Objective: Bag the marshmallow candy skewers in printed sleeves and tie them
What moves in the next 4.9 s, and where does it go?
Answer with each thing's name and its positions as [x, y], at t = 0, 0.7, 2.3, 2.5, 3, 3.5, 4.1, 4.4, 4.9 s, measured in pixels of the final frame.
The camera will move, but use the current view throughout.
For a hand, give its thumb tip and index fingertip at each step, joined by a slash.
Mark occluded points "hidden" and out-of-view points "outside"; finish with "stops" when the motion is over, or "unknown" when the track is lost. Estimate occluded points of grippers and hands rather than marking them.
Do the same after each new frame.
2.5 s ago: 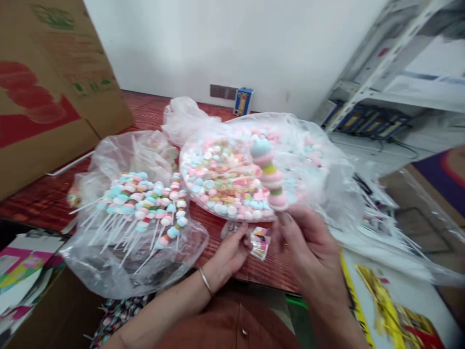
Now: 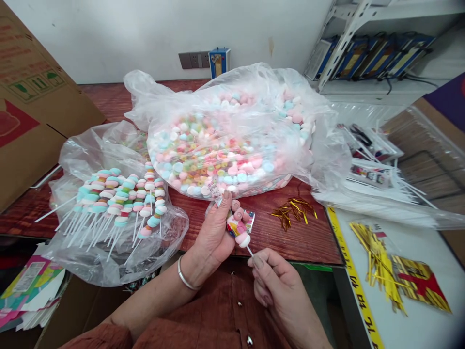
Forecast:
pastel marshmallow skewer: [236, 224] [235, 217] [252, 204] [242, 218] [240, 205] [242, 205] [269, 215] [272, 211] [265, 203]
printed clear candy sleeve: [232, 217] [234, 214] [252, 204] [242, 218] [240, 205] [242, 205] [269, 215] [272, 211] [265, 203]
gold twist tie: hidden hidden hidden hidden hidden [288, 215] [253, 223] [252, 224] [252, 217]
left hand: [233, 190]/[232, 200] [239, 194]/[243, 200] [259, 223]/[266, 224] [257, 243]/[263, 245] [237, 217]/[240, 215] [238, 215]/[239, 222] [245, 220]/[254, 214] [254, 218]/[257, 219] [254, 215]/[255, 218]
right hand: [254, 254]/[249, 269] [253, 238]/[252, 259] [259, 232]/[253, 231] [254, 242]/[248, 253] [283, 220]/[282, 222] [289, 219]/[284, 223] [252, 227]/[257, 240] [255, 223]/[255, 228] [255, 219]/[253, 226]

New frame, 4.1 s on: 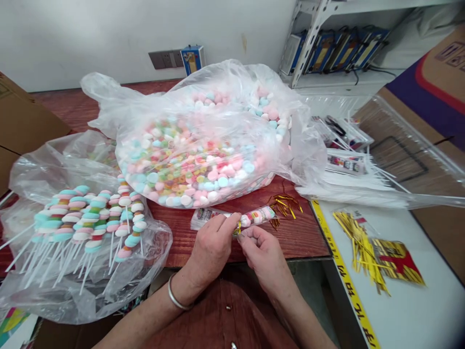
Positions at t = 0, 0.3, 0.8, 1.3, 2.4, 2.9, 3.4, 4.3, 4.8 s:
pastel marshmallow skewer: [254, 218] [256, 213] [249, 206] [251, 205] [253, 226] [186, 266] hidden hidden hidden
printed clear candy sleeve: [254, 218] [256, 213] [249, 206] [251, 205] [253, 229] [186, 266] hidden hidden hidden
gold twist tie: [239, 229] [238, 230] [237, 223] [241, 223] [248, 250] hidden hidden hidden hidden
left hand: [230, 227]/[240, 219] [239, 223]/[243, 224] [239, 220]/[241, 223] [245, 223]/[246, 222] [241, 237]/[263, 242] [194, 275]/[204, 228] unknown
right hand: [238, 234]/[244, 246] [241, 228]/[242, 234] [240, 225]/[239, 232] [246, 228]/[244, 238] [252, 245]/[258, 260] [208, 270]/[201, 272] [237, 220]/[237, 218] [239, 222]/[236, 211] [230, 223]/[236, 238]

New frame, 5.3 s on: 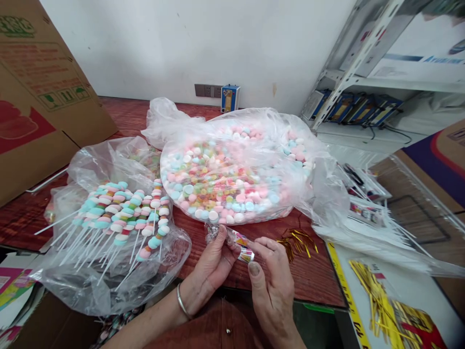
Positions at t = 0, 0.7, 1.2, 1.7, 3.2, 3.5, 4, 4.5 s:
pastel marshmallow skewer: [156, 194] [156, 194] [156, 194] [187, 204] [261, 280] [259, 281] [256, 276] [255, 271]
printed clear candy sleeve: [231, 241] [230, 242] [219, 239] [211, 236] [234, 243] [236, 244] [240, 248] [242, 249]
left hand: [226, 227]/[227, 231] [235, 234]/[234, 236] unknown
right hand: [254, 262]/[250, 244] [245, 257]/[247, 244] [152, 225]/[155, 232] [210, 237]/[204, 244] [288, 316]/[276, 328] [278, 323]/[278, 341] [278, 317]/[275, 342] [273, 309]/[269, 318]

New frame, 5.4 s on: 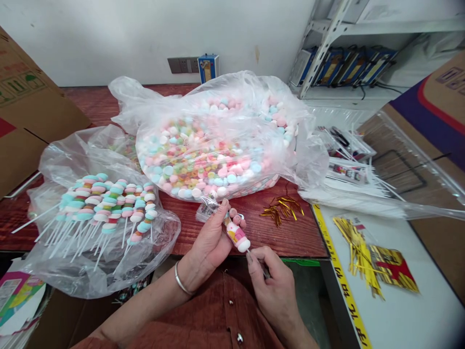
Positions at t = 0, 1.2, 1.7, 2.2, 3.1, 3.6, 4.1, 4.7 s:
pastel marshmallow skewer: [234, 231] [225, 210] [237, 204] [244, 204] [244, 217] [228, 203] [233, 204] [241, 204]
printed clear candy sleeve: [228, 222] [227, 212] [237, 206] [246, 208] [244, 217] [228, 203] [233, 204] [241, 204]
left hand: [230, 199]/[229, 209] [246, 211]/[245, 227] [256, 221]/[261, 227] [255, 222]/[258, 220] [258, 245]/[265, 238] [236, 219]/[235, 219] [238, 219]/[237, 216] [237, 216]/[238, 220]
right hand: [247, 256]/[248, 268] [249, 236]/[247, 252] [251, 238]/[245, 250] [257, 237]/[249, 246] [252, 245]/[254, 254] [297, 229]/[290, 226] [286, 213]/[284, 217] [292, 212]/[288, 216]

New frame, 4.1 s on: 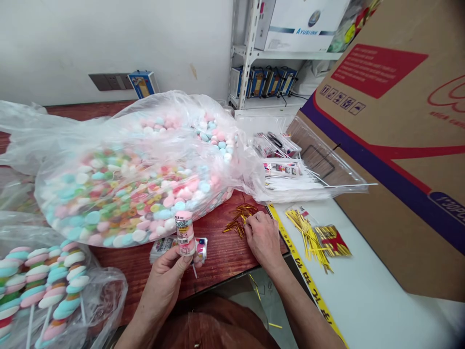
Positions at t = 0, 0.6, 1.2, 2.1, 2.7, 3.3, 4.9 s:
pastel marshmallow skewer: [186, 236] [199, 229] [213, 228] [215, 222] [206, 238] [221, 292] hidden
printed clear candy sleeve: [186, 236] [199, 229] [213, 228] [215, 222] [206, 238] [221, 292] hidden
gold twist tie: hidden [247, 211] [201, 244] [201, 244] [203, 265] hidden hidden
left hand: [193, 252]/[194, 247] [195, 246]/[199, 249] [190, 248]/[201, 234] [195, 245]/[205, 240] [207, 265]/[215, 241] [195, 275]/[221, 270] [186, 253]/[199, 250]
right hand: [247, 222]/[245, 226] [249, 222]/[246, 227] [203, 247]/[203, 255] [206, 247]/[205, 256] [209, 256]/[205, 264] [204, 275]/[213, 283] [201, 250]/[191, 247]

